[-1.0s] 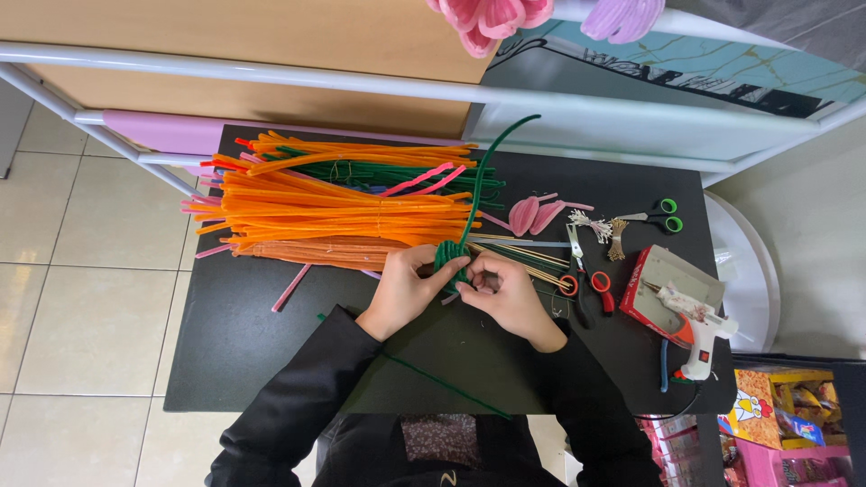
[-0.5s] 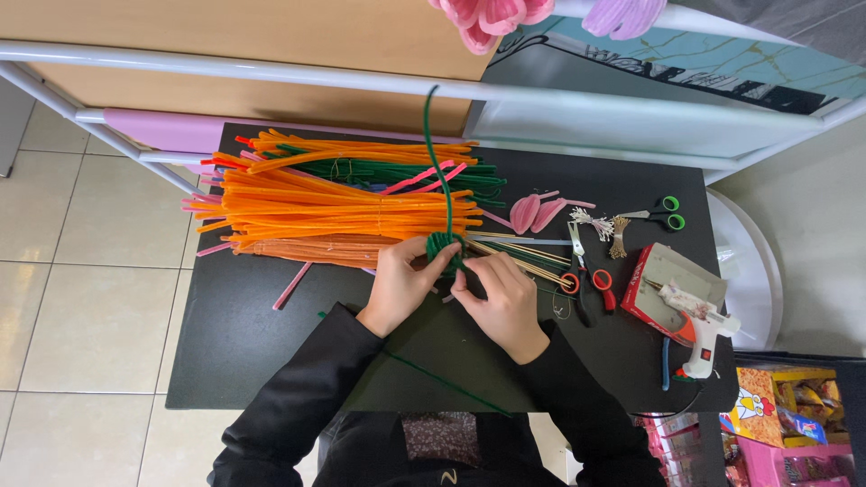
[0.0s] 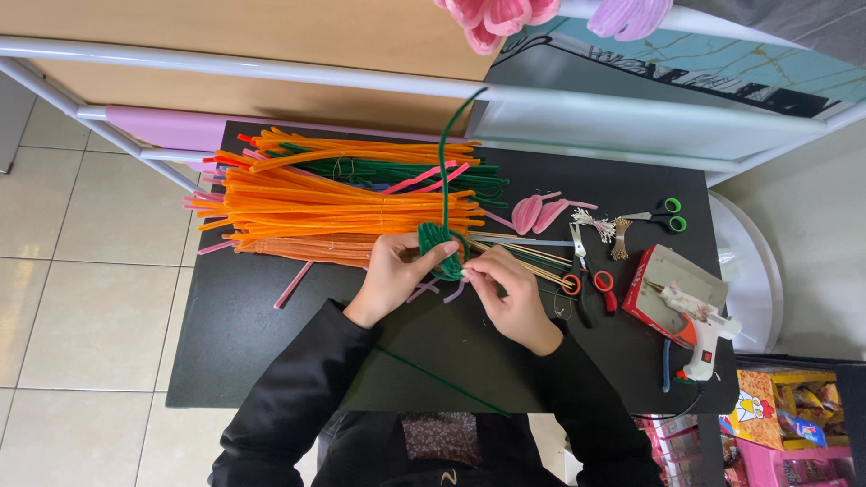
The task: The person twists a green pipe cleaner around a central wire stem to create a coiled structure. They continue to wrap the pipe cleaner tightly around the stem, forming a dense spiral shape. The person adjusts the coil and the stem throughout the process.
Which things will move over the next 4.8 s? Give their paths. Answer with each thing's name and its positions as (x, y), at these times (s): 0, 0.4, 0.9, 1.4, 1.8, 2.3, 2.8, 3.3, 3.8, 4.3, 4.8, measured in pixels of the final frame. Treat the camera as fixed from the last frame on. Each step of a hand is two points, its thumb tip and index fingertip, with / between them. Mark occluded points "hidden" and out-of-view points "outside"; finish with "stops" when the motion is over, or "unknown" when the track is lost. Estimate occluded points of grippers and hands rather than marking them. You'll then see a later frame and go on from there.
coiled green pipe cleaner leaf: (441, 252) (442, 252) (451, 269) (460, 285) (459, 288) (459, 276) (456, 270) (445, 260) (437, 256) stops
left hand: (456, 245)/(458, 250) (460, 246)/(463, 247) (474, 265)/(471, 265) (470, 286)/(472, 287) (470, 289)/(476, 290) (472, 283)/(466, 285) (471, 283)/(461, 268) (460, 257)/(459, 252) (456, 247)/(453, 240) (460, 255)/(463, 245) (443, 250)/(453, 241)
right hand: (468, 271)/(462, 274) (467, 268)/(461, 273) (478, 268)/(471, 237) (473, 263)/(478, 249) (472, 272)/(461, 265) (476, 276)/(467, 267) (478, 269)/(475, 270) (460, 276)/(458, 265) (458, 267)/(460, 262) (460, 273)/(461, 276) (458, 301)/(456, 281)

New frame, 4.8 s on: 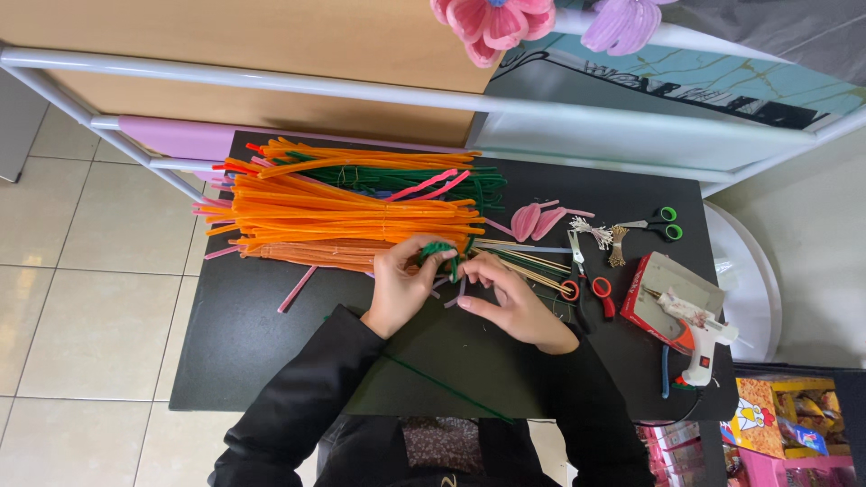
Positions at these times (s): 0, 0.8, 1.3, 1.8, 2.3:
coiled green pipe cleaner leaf: (441, 254) (446, 261) (466, 284) stops
left hand: (445, 253)/(454, 244) (464, 252)/(461, 246) (487, 282)/(481, 271) (487, 286)/(484, 282) (483, 281)/(482, 285)
right hand: (459, 303)/(457, 284) (485, 300)/(480, 297) (482, 264)/(482, 262) (478, 259)/(480, 256) (483, 258)/(474, 248)

